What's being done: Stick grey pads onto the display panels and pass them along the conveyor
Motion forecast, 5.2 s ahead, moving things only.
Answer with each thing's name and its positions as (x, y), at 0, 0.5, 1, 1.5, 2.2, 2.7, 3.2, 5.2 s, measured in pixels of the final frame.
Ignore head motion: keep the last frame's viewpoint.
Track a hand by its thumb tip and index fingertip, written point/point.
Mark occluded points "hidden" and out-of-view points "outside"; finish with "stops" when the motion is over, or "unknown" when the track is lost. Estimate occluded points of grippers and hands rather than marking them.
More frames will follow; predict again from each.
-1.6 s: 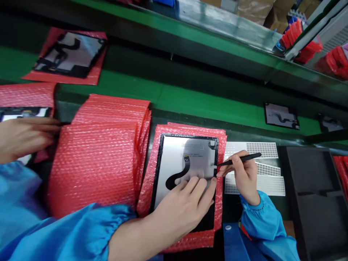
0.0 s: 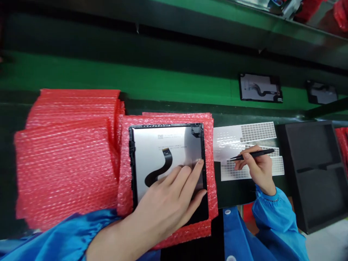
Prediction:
black tweezers: (252, 154) (242, 160) (238, 163) (239, 160) (166, 156) (157, 149) (158, 147) hidden
display panel with flex cable: (260, 88) (260, 88) (260, 88) (260, 88) (260, 88) (260, 88) (260, 88) (188, 80)
small grey pad: hidden hidden hidden hidden (128, 174) (128, 165) (129, 162) hidden
left hand: (200, 186)/(202, 161) (230, 225)/(228, 187) (225, 229)/(224, 181) (224, 233)/(225, 184) (171, 224)/(195, 191) (172, 215)/(193, 186) (183, 222)/(182, 183) unknown
right hand: (244, 153)/(243, 156) (234, 160)/(234, 161) (230, 163)/(229, 164) (230, 159)/(231, 163) (144, 154)/(158, 159) (139, 150)/(149, 153) (136, 150)/(149, 151) (212, 77)/(215, 80)

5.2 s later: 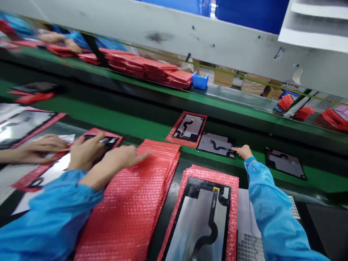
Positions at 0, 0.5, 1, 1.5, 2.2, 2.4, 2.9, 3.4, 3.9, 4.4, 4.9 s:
black tweezers: hidden hidden hidden outside outside (291, 218) (275, 204) (273, 202) (279, 206) (251, 211) (250, 211)
display panel with flex cable: (216, 144) (229, 142) (301, 181) (221, 238) (204, 223) stops
red bubble wrap bag: (125, 207) (123, 219) outside (179, 245) (199, 229) stops
small grey pad: hidden hidden hidden hidden hidden hidden hidden hidden (258, 214) (228, 219) (228, 219)
right hand: (234, 146)/(236, 147) (245, 143)/(249, 147) outside outside outside (294, 208)/(275, 211) (269, 199)/(265, 205) (266, 198)/(264, 205) (275, 198)/(269, 208) (246, 204)/(239, 213) (245, 203)/(238, 212)

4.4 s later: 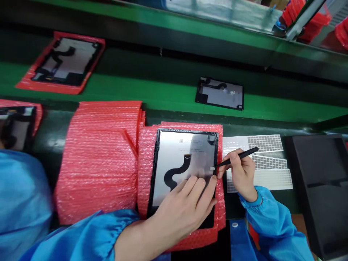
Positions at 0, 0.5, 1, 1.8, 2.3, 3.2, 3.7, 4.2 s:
black tweezers: (238, 157) (237, 156) (264, 162) (248, 175) (248, 175) (182, 152) (178, 149) (181, 148)
small grey pad: hidden hidden hidden hidden hidden (148, 163) (151, 159) (155, 158)
left hand: (213, 197)/(215, 178) (213, 194)/(215, 170) (213, 192)/(214, 168) (214, 193)/(214, 168) (213, 193)/(214, 169) (169, 210)/(191, 187) (171, 207)/(193, 190) (186, 212)/(198, 194)
right hand: (231, 151)/(225, 160) (230, 151)/(224, 159) (256, 158)/(250, 160) (240, 173)/(239, 176) (239, 172)/(237, 176) (165, 150)/(170, 156) (164, 147)/(166, 152) (164, 148)/(168, 152)

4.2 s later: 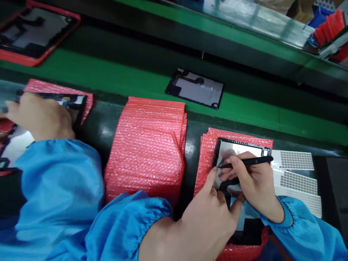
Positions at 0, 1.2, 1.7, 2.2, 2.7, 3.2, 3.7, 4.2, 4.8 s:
black tweezers: (245, 162) (340, 190) (320, 180) (307, 173) (298, 194) (322, 184) outside (281, 194) (304, 165)
display panel with flex cable: (239, 190) (261, 125) (226, 91) stops
display panel with flex cable: (195, 88) (195, 88) (165, 68) (158, 60) (257, 213) (283, 188) (329, 218) (242, 195) (243, 185)
red bubble wrap bag: (236, 194) (249, 139) (221, 94) stops
red bubble wrap bag: (144, 165) (144, 165) (144, 165) (144, 165) (144, 165) (148, 181) (245, 221) (223, 190) (223, 190)
left hand: (233, 224)/(243, 206) (251, 102)/(244, 89) (225, 55)/(218, 51) (139, 3)/(144, 9) (251, 242)/(245, 186) (137, 165)/(120, 170) (229, 191)/(217, 150) (210, 176)/(207, 159) (246, 190)/(259, 165)
right hand: (229, 160)/(227, 163) outside/(324, 183) unknown

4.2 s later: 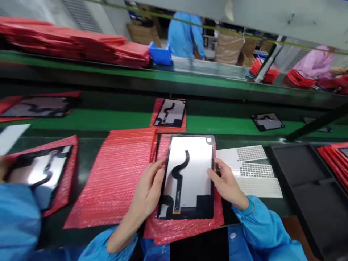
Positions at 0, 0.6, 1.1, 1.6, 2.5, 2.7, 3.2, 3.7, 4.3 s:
black tweezers: (218, 170) (252, 153) (248, 154) (251, 151) (227, 156) (226, 156) (226, 156) (245, 166) (236, 180)
left hand: (164, 168)/(167, 161) (186, 170)/(186, 148) (233, 201)/(230, 172) (233, 202)/(230, 172) (207, 187)/(211, 172) (207, 187)/(210, 171) (206, 185)/(209, 167) (214, 189)/(216, 173) (217, 242)/(225, 204)
right hand: (207, 170)/(206, 164) (251, 147)/(246, 153) (245, 150)/(244, 155) (250, 146)/(248, 153) (225, 151)/(221, 158) (223, 151)/(221, 159) (222, 152)/(220, 159) (240, 164)/(240, 167) (230, 178)/(230, 182)

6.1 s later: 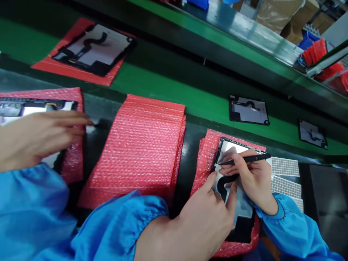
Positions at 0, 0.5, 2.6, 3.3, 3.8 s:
black tweezers: (245, 159) (245, 157) (282, 185) (274, 185) (262, 190)
display panel with flex cable: (249, 110) (249, 110) (223, 97) (140, 146) (140, 155)
left hand: (230, 218)/(238, 194) (242, 223)/(237, 188) (215, 70)/(212, 71) (114, 155)/(99, 150) (209, 190)/(195, 179)
right hand: (232, 154)/(232, 160) (232, 153)/(231, 157) (277, 181)/(266, 182) (268, 184)/(256, 182) (253, 189)/(249, 184)

